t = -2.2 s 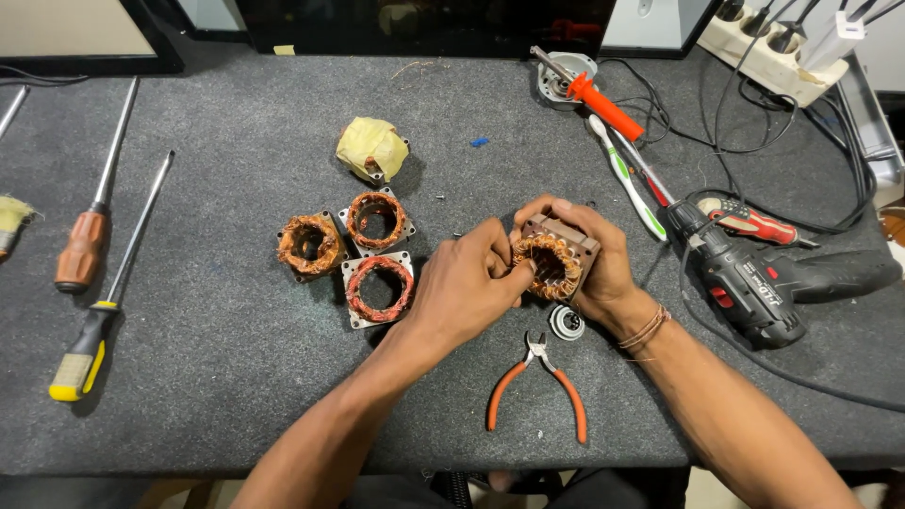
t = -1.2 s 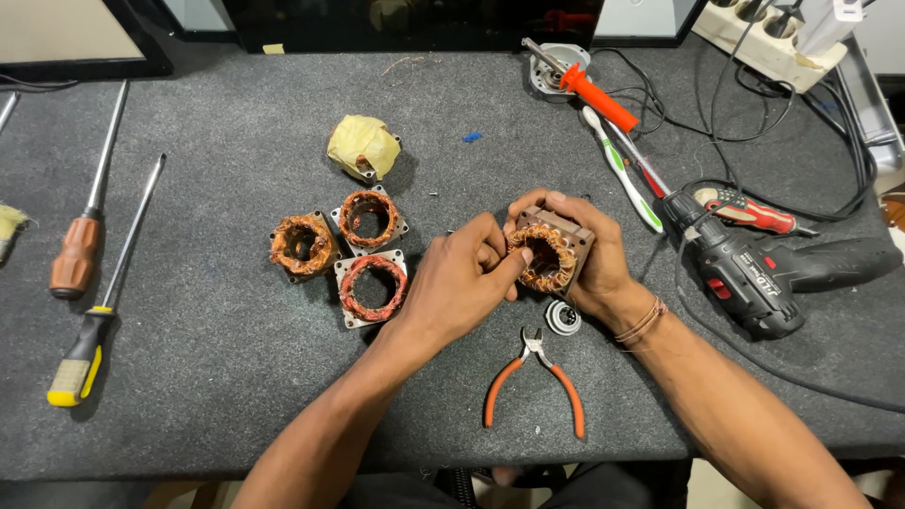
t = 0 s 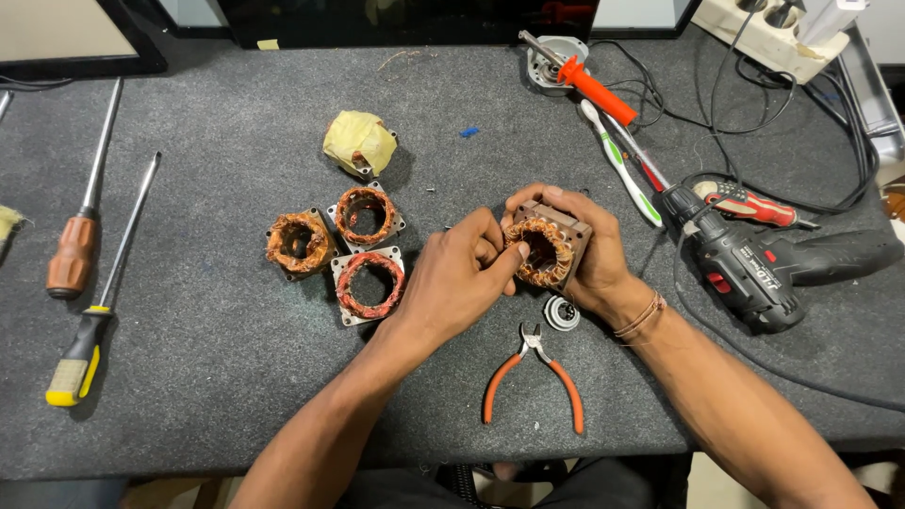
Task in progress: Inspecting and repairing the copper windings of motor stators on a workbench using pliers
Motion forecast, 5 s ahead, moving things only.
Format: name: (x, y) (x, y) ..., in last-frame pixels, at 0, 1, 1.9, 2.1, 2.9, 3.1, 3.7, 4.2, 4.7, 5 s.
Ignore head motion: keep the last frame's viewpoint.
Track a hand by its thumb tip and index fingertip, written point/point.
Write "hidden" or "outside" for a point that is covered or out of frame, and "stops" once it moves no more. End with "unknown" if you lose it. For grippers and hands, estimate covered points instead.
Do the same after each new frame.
left hand: (521, 247)/(509, 254) (519, 248)/(508, 252) (514, 252)/(506, 256) (513, 255)/(506, 256) (508, 262)/(506, 258) (508, 261)/(506, 258) (517, 263)/(511, 255) stops

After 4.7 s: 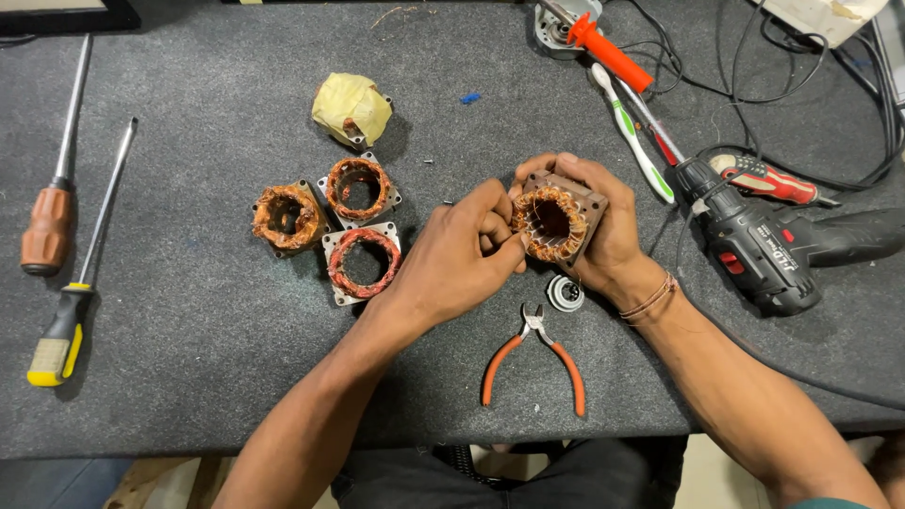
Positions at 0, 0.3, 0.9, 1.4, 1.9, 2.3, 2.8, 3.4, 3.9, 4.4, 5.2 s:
left hand: (522, 243)/(514, 231) (522, 243)/(515, 229) (518, 243)/(512, 231) (518, 240)/(510, 229) (518, 233)/(511, 232) (509, 219)/(505, 224) (522, 223)/(531, 217) (533, 237)/(550, 233) (540, 244)/(549, 250) (544, 253)/(548, 245) (542, 253)/(548, 239)
right hand: (572, 158)/(526, 164) (570, 152)/(523, 165) (570, 154)/(521, 167) (565, 155)/(517, 167) (562, 156)/(517, 163) (559, 145)/(506, 159) (569, 141)/(520, 157) (569, 142)/(518, 161) (568, 144)/(514, 164) stops

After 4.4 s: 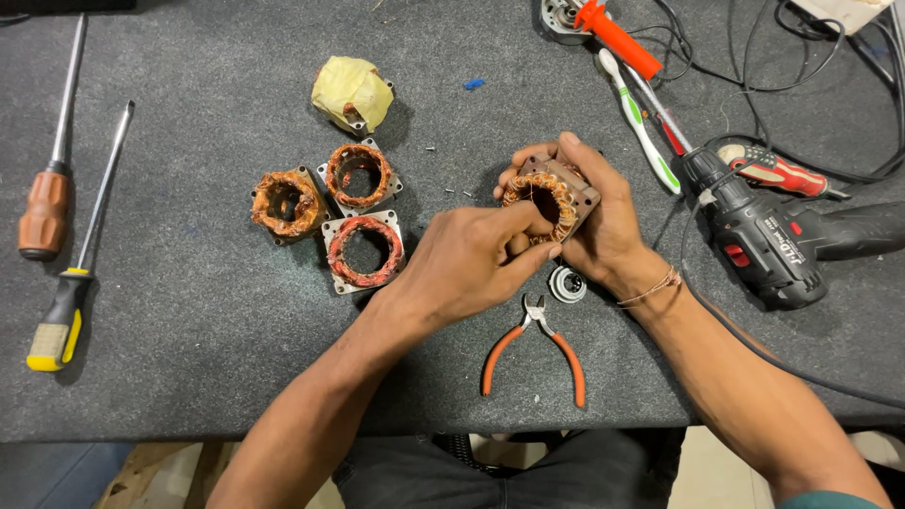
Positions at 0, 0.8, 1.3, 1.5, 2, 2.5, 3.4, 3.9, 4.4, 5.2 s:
left hand: (546, 244)/(550, 236) (544, 244)/(550, 229) (540, 240)/(542, 231) (542, 244)/(543, 238) (544, 239)/(536, 237) (549, 235)/(528, 239) (553, 234)/(520, 245) stops

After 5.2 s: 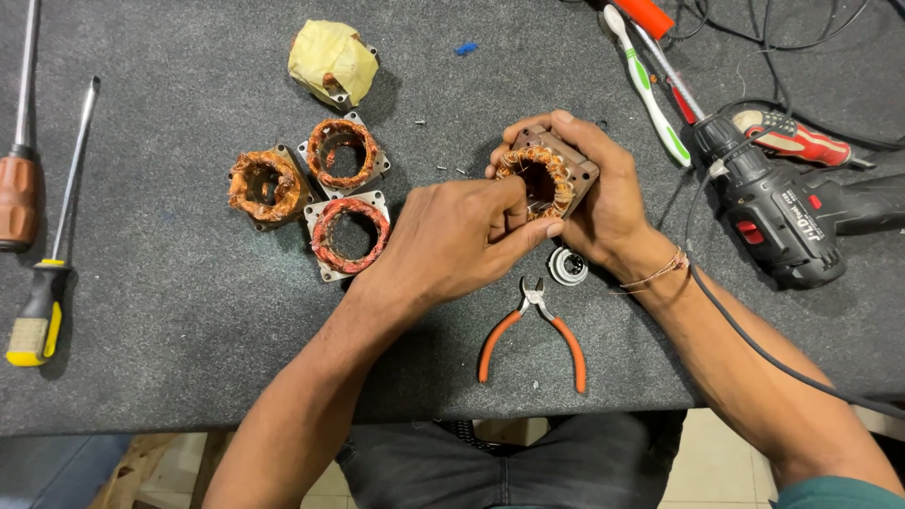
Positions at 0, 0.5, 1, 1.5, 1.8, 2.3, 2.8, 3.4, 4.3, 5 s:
brown square motor stator with copper windings: (547, 177) (548, 177) (548, 176) (548, 178) (549, 183) (553, 191) (550, 190) (548, 200) stops
left hand: (554, 221)/(513, 230) (554, 221)/(530, 207) (551, 218)/(536, 197) (551, 201)/(535, 182) (518, 177)/(499, 149) (525, 182)/(523, 165) (522, 178)/(524, 153) (523, 186)/(545, 143) (537, 193)/(547, 165) (533, 186)/(548, 183)
right hand: (558, 112)/(502, 127) (560, 113)/(503, 125) (560, 111)/(502, 125) (568, 113)/(514, 125) (564, 112)/(512, 128) (565, 114)/(510, 140) (559, 113)/(511, 138) (565, 128)/(513, 158) (560, 124)/(515, 149) (552, 137)/(505, 159)

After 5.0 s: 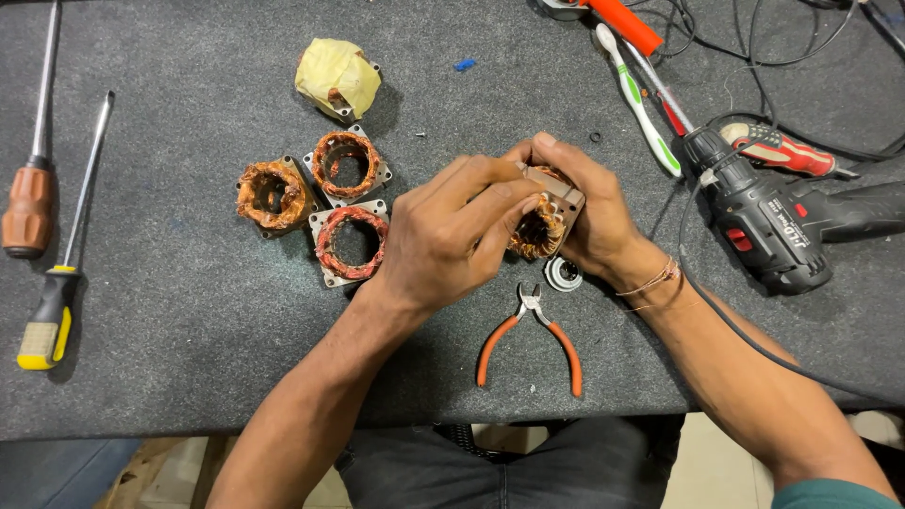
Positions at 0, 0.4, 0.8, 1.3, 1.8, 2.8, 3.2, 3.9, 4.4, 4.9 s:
left hand: (529, 195)/(543, 193) (532, 196)/(543, 196) (535, 196)/(542, 194) (537, 191)/(546, 190) (535, 192)/(542, 186) (531, 189)/(537, 176) (530, 188)/(533, 174) (530, 187)/(540, 169) (528, 187)/(535, 170) (524, 180)/(532, 161)
right hand: (547, 149)/(503, 169) (544, 151)/(500, 173) (546, 145)/(507, 165) (544, 148)/(504, 165) (544, 149)/(506, 164) (535, 145)/(501, 168) (533, 146)/(505, 168) (532, 149)/(510, 174) (528, 158)/(514, 188) (531, 160)/(518, 178)

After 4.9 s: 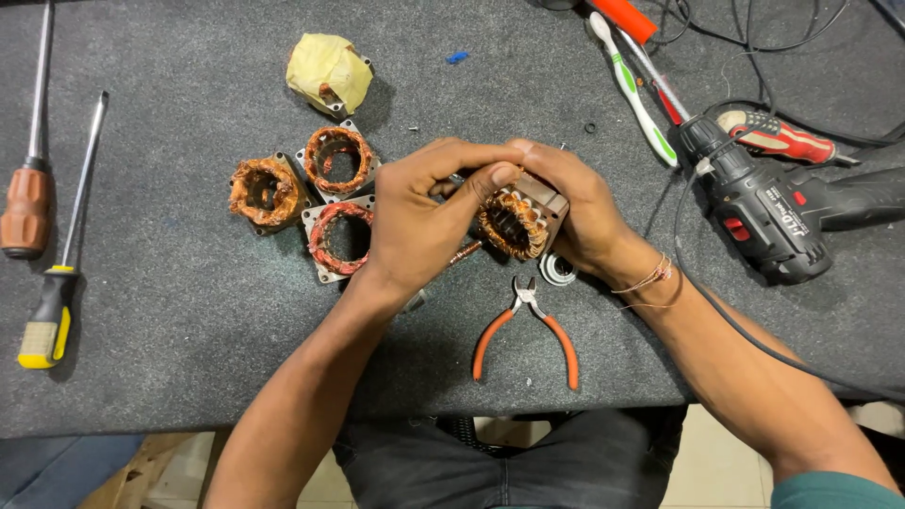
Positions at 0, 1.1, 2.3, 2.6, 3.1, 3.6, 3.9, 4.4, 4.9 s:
left hand: (510, 171)/(518, 151) (530, 193)/(532, 187) (474, 136)/(479, 121) (504, 156)/(510, 140) (532, 190)/(542, 181) (527, 187)/(538, 179) stops
right hand: (520, 151)/(507, 169) (518, 150)/(491, 188) (517, 154)/(482, 170) (503, 166)/(470, 164) (508, 168)/(485, 193) stops

